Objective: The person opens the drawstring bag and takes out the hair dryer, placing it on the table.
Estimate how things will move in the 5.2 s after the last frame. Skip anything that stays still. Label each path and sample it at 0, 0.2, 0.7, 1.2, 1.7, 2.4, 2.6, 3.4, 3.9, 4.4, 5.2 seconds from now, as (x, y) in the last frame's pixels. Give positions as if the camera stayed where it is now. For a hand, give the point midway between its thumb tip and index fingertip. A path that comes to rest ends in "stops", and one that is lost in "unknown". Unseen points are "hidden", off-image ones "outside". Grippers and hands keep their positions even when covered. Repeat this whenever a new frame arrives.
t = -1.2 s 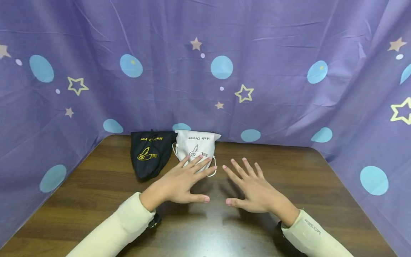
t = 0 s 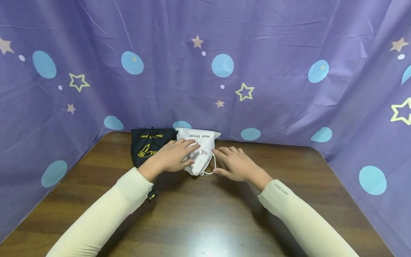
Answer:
white drawstring bag: (198, 151) (198, 151) (198, 151) (197, 151) (197, 151) (199, 153) (200, 154) (207, 158) (211, 162) (218, 166) (228, 170)
left hand: (192, 154) (192, 147) (191, 138) (193, 138) (193, 138) (197, 141) (198, 142) (205, 145) (209, 148) (216, 151) (225, 155)
right hand: (208, 160) (207, 156) (195, 155) (188, 157) (187, 157) (192, 161) (194, 162) (203, 168) (209, 172) (216, 176) (227, 182)

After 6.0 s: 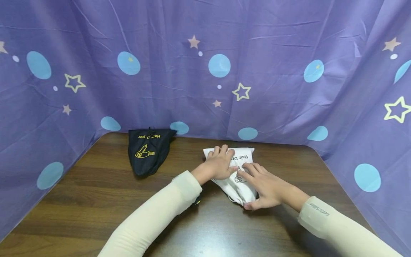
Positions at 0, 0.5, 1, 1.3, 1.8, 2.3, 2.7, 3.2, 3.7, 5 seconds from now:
white drawstring bag: (234, 174) (238, 176) (238, 176) (238, 175) (238, 169) (239, 159) (239, 155) (240, 154) (244, 152) (245, 151)
left hand: (231, 159) (234, 161) (231, 163) (230, 166) (229, 171) (237, 173) (238, 165) (236, 161) (237, 150) (237, 147)
right hand: (236, 188) (241, 191) (245, 192) (246, 187) (244, 176) (242, 163) (241, 157) (243, 155) (247, 150) (247, 146)

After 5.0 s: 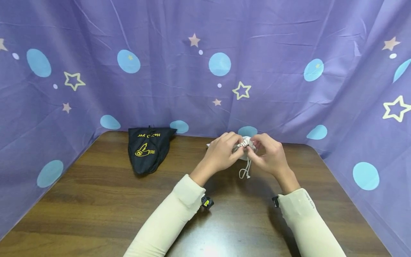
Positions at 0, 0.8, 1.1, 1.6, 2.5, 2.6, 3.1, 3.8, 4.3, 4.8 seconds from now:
left hand: (237, 146) (236, 146) (232, 144) (232, 143) (231, 143) (231, 143) (228, 146) (226, 145) stops
right hand: (247, 145) (247, 145) (251, 144) (249, 143) (251, 142) (251, 142) (253, 144) (254, 144) (256, 145) (257, 145)

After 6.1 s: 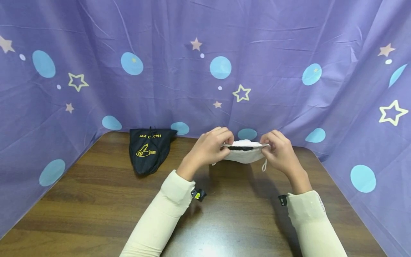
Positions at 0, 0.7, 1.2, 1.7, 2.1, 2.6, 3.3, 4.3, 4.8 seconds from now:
white drawstring bag: (244, 155) (242, 154) (241, 155) (241, 156) (241, 156) (240, 156) (235, 163) (233, 169) (234, 167)
dark hair dryer: (245, 148) (243, 149) (243, 149) (243, 151) (244, 154) (244, 163) (241, 180) (238, 193) (238, 193)
left hand: (222, 146) (218, 142) (215, 143) (215, 145) (217, 149) (216, 159) (214, 175) (221, 191) (224, 184)
right hand: (260, 146) (258, 143) (261, 144) (260, 145) (260, 149) (260, 157) (256, 176) (253, 192) (248, 198)

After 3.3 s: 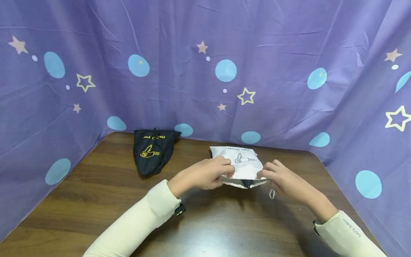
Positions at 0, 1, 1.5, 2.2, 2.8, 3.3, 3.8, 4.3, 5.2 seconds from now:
dark hair dryer: (247, 183) (244, 196) (244, 196) (244, 196) (241, 184) (239, 182) (242, 182) (246, 182) (253, 179)
left hand: (218, 177) (224, 193) (228, 186) (227, 177) (224, 169) (214, 159) (211, 151) (207, 151) (207, 157)
right hand: (260, 179) (257, 194) (252, 201) (243, 190) (235, 181) (234, 181) (237, 182) (245, 182) (253, 183)

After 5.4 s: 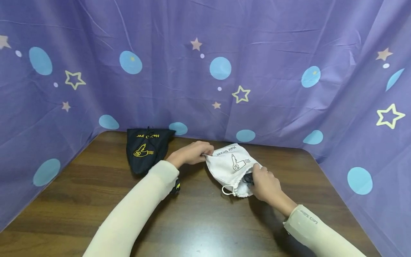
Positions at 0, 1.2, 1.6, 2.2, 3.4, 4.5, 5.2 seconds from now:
white drawstring bag: (233, 167) (232, 168) (229, 168) (228, 167) (231, 164) (226, 163) (226, 165)
dark hair dryer: (249, 178) (255, 174) stops
left hand: (201, 156) (201, 158) (197, 155) (200, 158) (201, 157) (197, 158) (215, 154)
right hand: (249, 180) (255, 175) (255, 176) (256, 177) stops

